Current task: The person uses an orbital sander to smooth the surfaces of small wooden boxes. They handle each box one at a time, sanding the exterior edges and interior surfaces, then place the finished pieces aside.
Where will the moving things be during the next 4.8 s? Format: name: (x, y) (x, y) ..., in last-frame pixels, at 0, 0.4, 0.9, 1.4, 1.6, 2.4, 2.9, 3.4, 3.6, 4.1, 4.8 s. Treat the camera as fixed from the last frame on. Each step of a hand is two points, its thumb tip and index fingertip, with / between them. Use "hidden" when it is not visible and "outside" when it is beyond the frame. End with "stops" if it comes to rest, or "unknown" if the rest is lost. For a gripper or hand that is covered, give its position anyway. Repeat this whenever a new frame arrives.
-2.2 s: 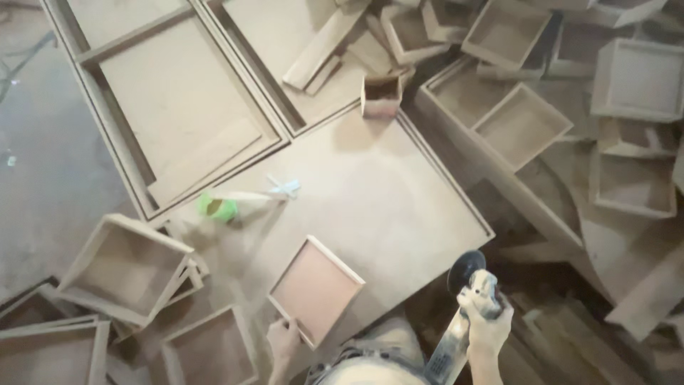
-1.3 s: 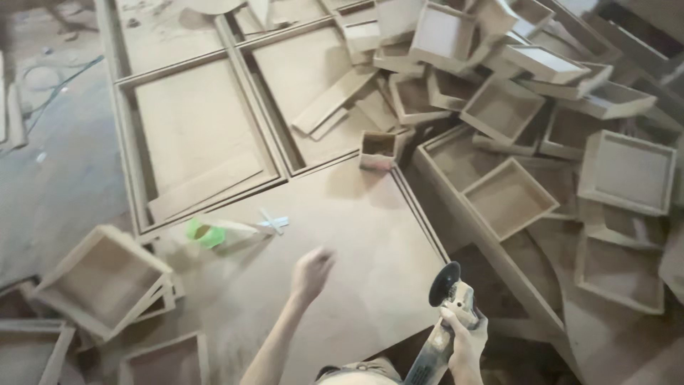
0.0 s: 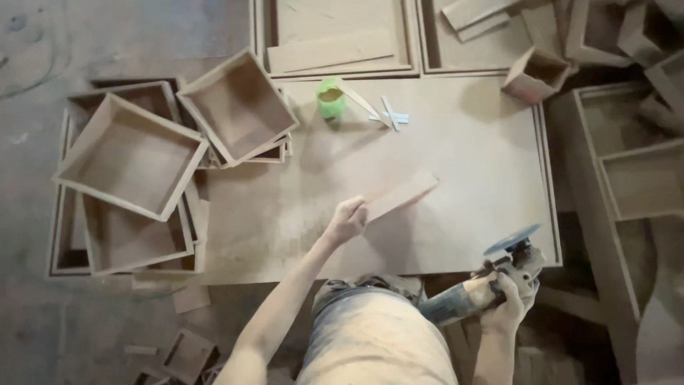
handheld power sander with black disc: (489, 280) (493, 267) (441, 234) (431, 236) (452, 233) (462, 227) (430, 231) (454, 228) (466, 230) (417, 236) (523, 307)
small square wooden box with printed side: (398, 200) (409, 209) (417, 219) (420, 221) (416, 220) (416, 218) (415, 224) (405, 226) (404, 227) (407, 224) (373, 215)
left hand: (361, 209)/(360, 217) (376, 217)/(374, 195) (372, 217)/(373, 212) (373, 218)/(377, 211) (374, 220)/(376, 213) (377, 222)/(376, 209) (375, 216)/(378, 212) (380, 221)/(378, 215) (379, 220)/(376, 215) (375, 219)/(373, 214) (382, 229)/(388, 215)
right hand: (500, 278)/(522, 264) (495, 261)/(533, 245) (424, 252)/(446, 212) (425, 258)/(432, 217) (436, 249)/(459, 210) (446, 243)/(471, 205) (426, 248)/(431, 211) (445, 245)/(461, 206) (454, 243)/(477, 207) (413, 250)/(420, 218) (505, 294)/(550, 280)

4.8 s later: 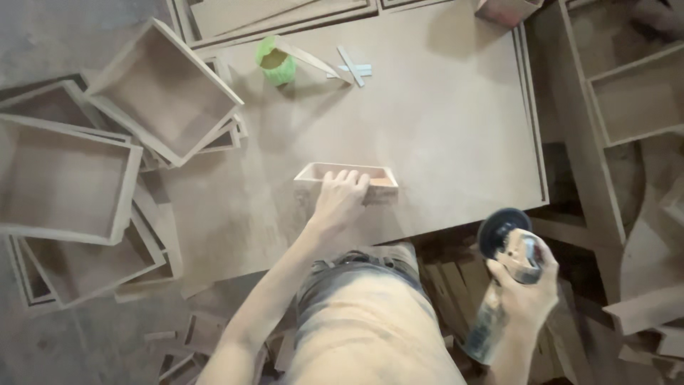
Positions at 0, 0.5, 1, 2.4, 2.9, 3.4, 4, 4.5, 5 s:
handheld power sander with black disc: (509, 269) (470, 242) (380, 207) (390, 193) (399, 206) (379, 199) (412, 190) (377, 204) (487, 207)
small square wooden box with printed side: (347, 184) (359, 177) (391, 174) (390, 179) (390, 181) (389, 180) (383, 180) (388, 181) (379, 185)
left hand: (358, 201)/(362, 186) (326, 204)/(323, 150) (351, 189)/(342, 167) (351, 192)/(342, 175) (349, 191)/(343, 177) (349, 188)/(344, 177) (352, 185)/(345, 175) (348, 186)/(344, 178) (346, 189)/(341, 178)
right hand: (490, 258)/(537, 239) (451, 247)/(486, 216) (372, 232)/(382, 181) (381, 213)/(392, 172) (400, 228)/(398, 185) (380, 219)/(376, 180) (406, 204)/(417, 164) (373, 226)/(376, 184) (468, 221)/(501, 184)

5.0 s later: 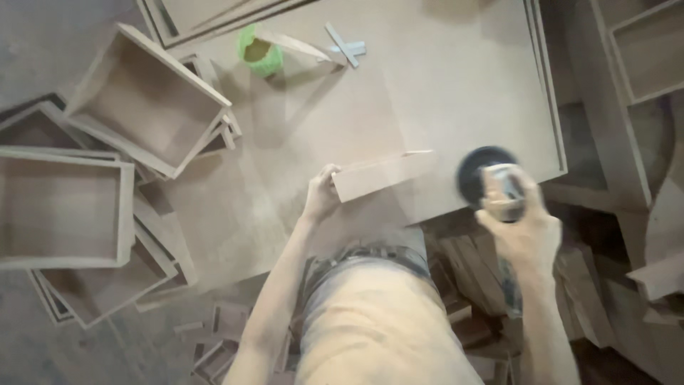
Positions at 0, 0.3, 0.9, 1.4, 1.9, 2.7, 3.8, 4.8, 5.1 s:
handheld power sander with black disc: (500, 197) (532, 248) (477, 225) (384, 211) (369, 202) (409, 181) (427, 178) (527, 246) (468, 242)
small square wooden box with printed side: (382, 175) (392, 178) (344, 168) (373, 165) (382, 170) (378, 170) (370, 173) (346, 182) (334, 181)
left hand: (347, 182)/(341, 172) (351, 194)/(344, 176) (312, 206)/(297, 157) (337, 185)/(330, 173) (341, 186)/(334, 170) (342, 186)/(332, 170) (341, 179)/(337, 176) (357, 188)/(358, 167) (326, 205)/(323, 168)
right hand: (479, 213)/(515, 170) (506, 242)/(559, 215) (456, 234)/(497, 195) (377, 236)/(381, 187) (374, 223)/(363, 178) (399, 202)/(409, 155) (418, 196)/(437, 148) (503, 241)/(559, 221) (449, 248)/(490, 216)

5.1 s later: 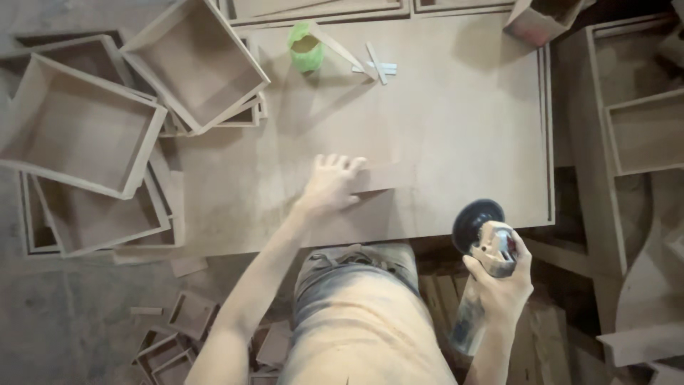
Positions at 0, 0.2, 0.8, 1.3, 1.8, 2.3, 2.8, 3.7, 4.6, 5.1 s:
handheld power sander with black disc: (485, 257) (467, 237) (365, 206) (410, 197) (408, 200) (525, 253) (489, 250) (422, 184) (386, 134) (423, 144)
small square wooden box with printed side: (366, 178) (374, 177) (393, 178) (392, 183) (384, 183) (368, 188) (361, 185) (377, 171) (379, 170) (373, 168)
left hand: (351, 200)/(358, 163) (325, 199)/(329, 166) (353, 192)/(354, 182) (353, 193)/(351, 186) (344, 195)/(345, 187) (362, 209)/(362, 198) (368, 202)/(362, 185) (347, 196)/(340, 202) stops
right hand: (466, 259)/(510, 236) (445, 245)/(485, 213) (369, 226)/(359, 182) (403, 218)/(412, 172) (404, 223)/(406, 176) (502, 250)/(552, 229) (469, 252)/(510, 228) (411, 200)/(432, 165) (382, 153)/(384, 116) (416, 161)/(428, 126)

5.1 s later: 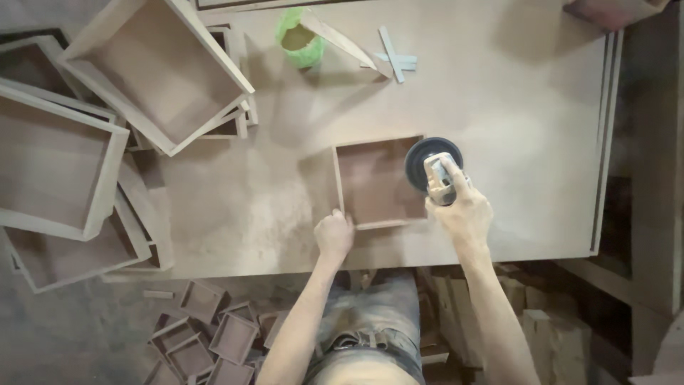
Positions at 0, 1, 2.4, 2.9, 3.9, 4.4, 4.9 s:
handheld power sander with black disc: (439, 179) (427, 178) (469, 284) (370, 238) (464, 277) (379, 250) (432, 221)
small square wooden box with printed side: (383, 183) (389, 186) (395, 192) (404, 181) (394, 180) (384, 153) (383, 158)
left hand: (348, 213)/(341, 220) (345, 160)/(347, 155) (347, 187)/(343, 187) (367, 164)/(363, 163) (352, 170)/(348, 165) (348, 126)/(352, 117) (347, 130)/(353, 121)
right hand: (429, 199)/(446, 158) (409, 196)/(435, 159) (449, 291)/(485, 270) (359, 254)/(370, 226) (444, 283)/(477, 261) (374, 267)/(378, 240) (426, 232)/(436, 209)

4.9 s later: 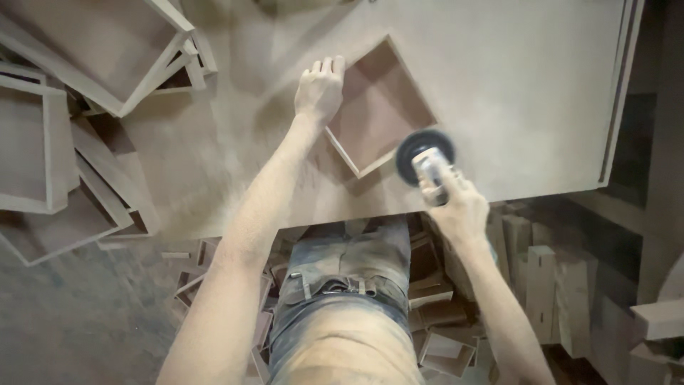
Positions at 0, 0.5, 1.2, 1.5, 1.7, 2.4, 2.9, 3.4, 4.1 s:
handheld power sander with black disc: (432, 174) (506, 204) (487, 256) (447, 213) (392, 162) (441, 107) (517, 271) (492, 243) (397, 138)
small square wooden box with printed side: (376, 108) (372, 121) (374, 111) (390, 133) (391, 134) (390, 130) (392, 132) (392, 131) (402, 155)
left hand: (332, 79)/(337, 67) (357, 102)/(349, 88) (365, 160)/(364, 150) (359, 183)/(349, 188) (362, 170)/(346, 174) (356, 166)/(348, 176) (371, 181)/(361, 171) (369, 110)/(367, 85) (347, 165)/(341, 169)
right hand: (426, 188)/(436, 161) (485, 203)/(534, 179) (470, 246)/(526, 230) (428, 217)/(468, 188) (382, 183)/(393, 141) (423, 130)/(451, 82) (496, 262)/(553, 253) (471, 239)/(525, 222) (384, 160)/(402, 118)

